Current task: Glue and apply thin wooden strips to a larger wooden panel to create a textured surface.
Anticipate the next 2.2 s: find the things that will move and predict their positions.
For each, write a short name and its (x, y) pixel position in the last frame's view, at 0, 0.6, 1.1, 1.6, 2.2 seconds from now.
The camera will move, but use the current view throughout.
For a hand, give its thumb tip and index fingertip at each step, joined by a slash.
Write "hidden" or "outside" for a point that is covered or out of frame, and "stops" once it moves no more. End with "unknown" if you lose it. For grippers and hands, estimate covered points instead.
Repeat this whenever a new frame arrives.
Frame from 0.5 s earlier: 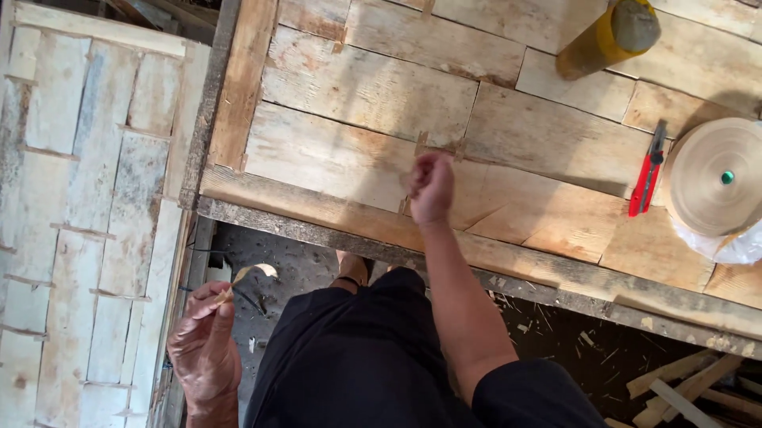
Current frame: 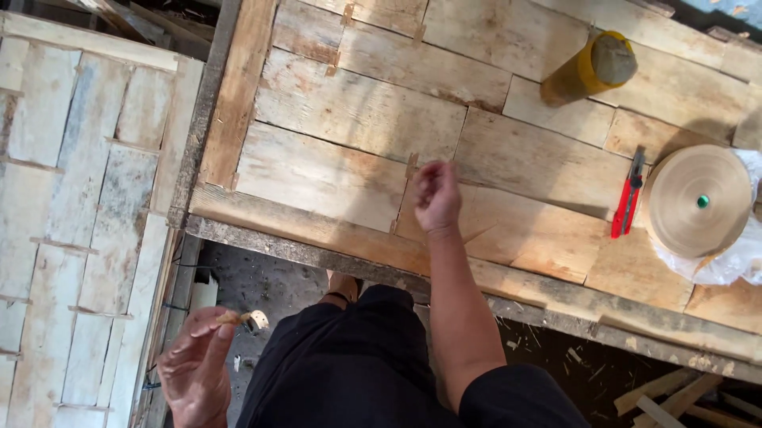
curled strip of brown paper tape: (248, 319) (232, 305) (289, 307) (358, 304) (449, 168)
small torn piece of brown tape: (443, 146) (466, 110) (490, 106) (477, 108) (503, 100)
left hand: (228, 326)/(224, 326) (228, 330)/(224, 322) (287, 313)/(291, 309) (350, 308)/(355, 303) (441, 199)/(438, 203)
right hand: (449, 159)/(428, 173) (476, 114)/(452, 123) (477, 133)/(490, 109) (447, 144)/(480, 109) (475, 165)/(465, 162)

